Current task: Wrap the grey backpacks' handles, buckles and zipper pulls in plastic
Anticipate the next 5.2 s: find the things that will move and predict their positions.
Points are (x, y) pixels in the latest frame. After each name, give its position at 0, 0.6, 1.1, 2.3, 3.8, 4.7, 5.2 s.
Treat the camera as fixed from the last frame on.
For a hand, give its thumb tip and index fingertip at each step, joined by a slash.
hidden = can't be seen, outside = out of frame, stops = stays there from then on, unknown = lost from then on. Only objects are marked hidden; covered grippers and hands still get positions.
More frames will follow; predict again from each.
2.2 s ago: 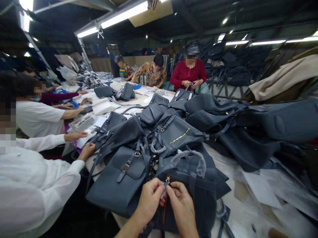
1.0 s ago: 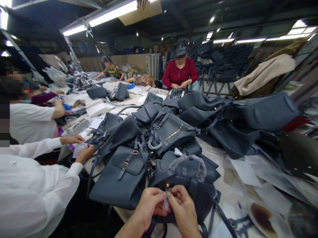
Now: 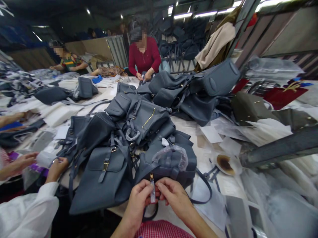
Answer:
small clear plastic wrap: (153, 192) (154, 187) (150, 180) (151, 180) (150, 177) stops
left hand: (156, 184)/(152, 191) (158, 182)/(154, 186) (155, 174)/(152, 177) (152, 177)/(151, 184) (149, 178)/(152, 174) (147, 182)/(147, 170) (151, 177)/(149, 172)
right hand: (158, 185)/(156, 189) (158, 206)/(152, 183) outside unknown

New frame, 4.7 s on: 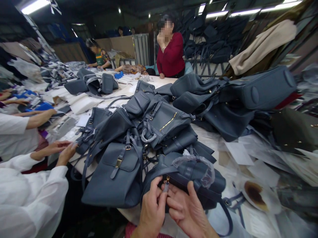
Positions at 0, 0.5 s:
left hand: (162, 192)/(163, 179) (169, 190)/(164, 181)
right hand: (186, 182)/(167, 183) (169, 188)/(163, 189)

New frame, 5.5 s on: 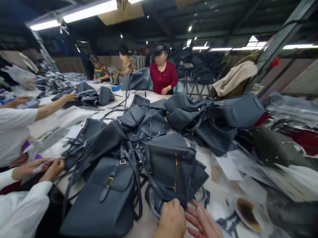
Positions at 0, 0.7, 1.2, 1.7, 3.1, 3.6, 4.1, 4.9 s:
grey backpack: (169, 169) (171, 174) (187, 213) (185, 214) (190, 226) (192, 226) (190, 226) (192, 230)
left hand: (180, 214)/(179, 212) (154, 200)/(160, 201) (161, 183)/(155, 158) (179, 176)/(176, 168) outside/(186, 234) (192, 236)/outside (190, 231)/outside (185, 228)/(190, 222)
right hand: (197, 203)/(189, 201) (180, 186)/(177, 191) (202, 191)/(201, 191) (214, 200)/(206, 192) outside/(197, 223) (201, 223)/(191, 218) (200, 224)/(187, 217) (202, 232)/(189, 228)

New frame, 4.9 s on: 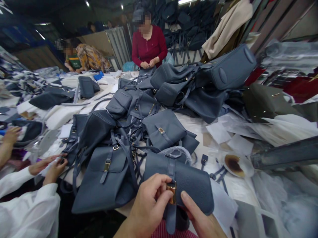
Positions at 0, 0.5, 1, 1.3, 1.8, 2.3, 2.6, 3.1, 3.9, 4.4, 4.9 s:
left hand: (168, 191)/(172, 186) (169, 189)/(172, 199) (167, 189)/(171, 198) (162, 190)/(160, 202) (173, 211)/(180, 201) (176, 203)/(176, 204) (177, 192)/(175, 197) (177, 198)/(180, 202) (173, 184)/(172, 192) (173, 196)/(176, 203) (172, 192)/(174, 200)
right hand: (183, 192)/(177, 190) (184, 207)/(181, 196) (182, 208)/(181, 197) (188, 183)/(177, 180) (187, 183)/(175, 181) (186, 187)/(177, 186) (184, 189)/(177, 193) (187, 185)/(174, 187) stops

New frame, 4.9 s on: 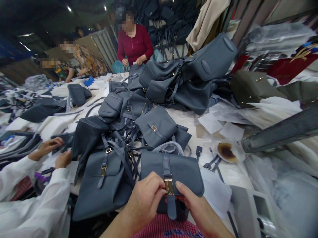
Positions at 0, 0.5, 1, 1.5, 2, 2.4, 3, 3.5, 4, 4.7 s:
left hand: (162, 187)/(164, 194) (166, 190)/(166, 197) (169, 186)/(172, 195) (166, 187)/(163, 191) (159, 183)/(161, 193) (163, 186)/(160, 195) (158, 182)/(157, 192) (162, 187)/(160, 196) (160, 186)/(162, 195) (169, 182)/(160, 183)
right hand: (178, 180)/(169, 181) (176, 181)/(170, 181) (177, 179)/(170, 181) (176, 180)/(174, 178) (176, 183)/(174, 179) (173, 188)/(174, 181) (174, 187)/(174, 180) (174, 191)/(174, 184) (175, 186)/(174, 180) (170, 194)/(170, 185)

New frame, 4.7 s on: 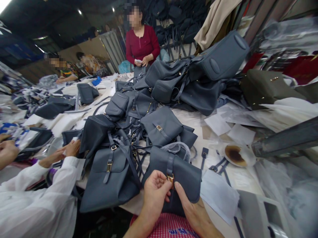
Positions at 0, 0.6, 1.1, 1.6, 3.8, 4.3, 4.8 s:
left hand: (173, 181)/(165, 182) (168, 184)/(166, 185) (167, 184)/(167, 184) (166, 187)/(164, 187) unknown
right hand: (174, 193)/(174, 185) (174, 194)/(166, 190) (173, 196)/(170, 188) (174, 200)/(166, 192) (195, 148)/(183, 149) (169, 180)/(167, 181) (166, 180)/(163, 182)

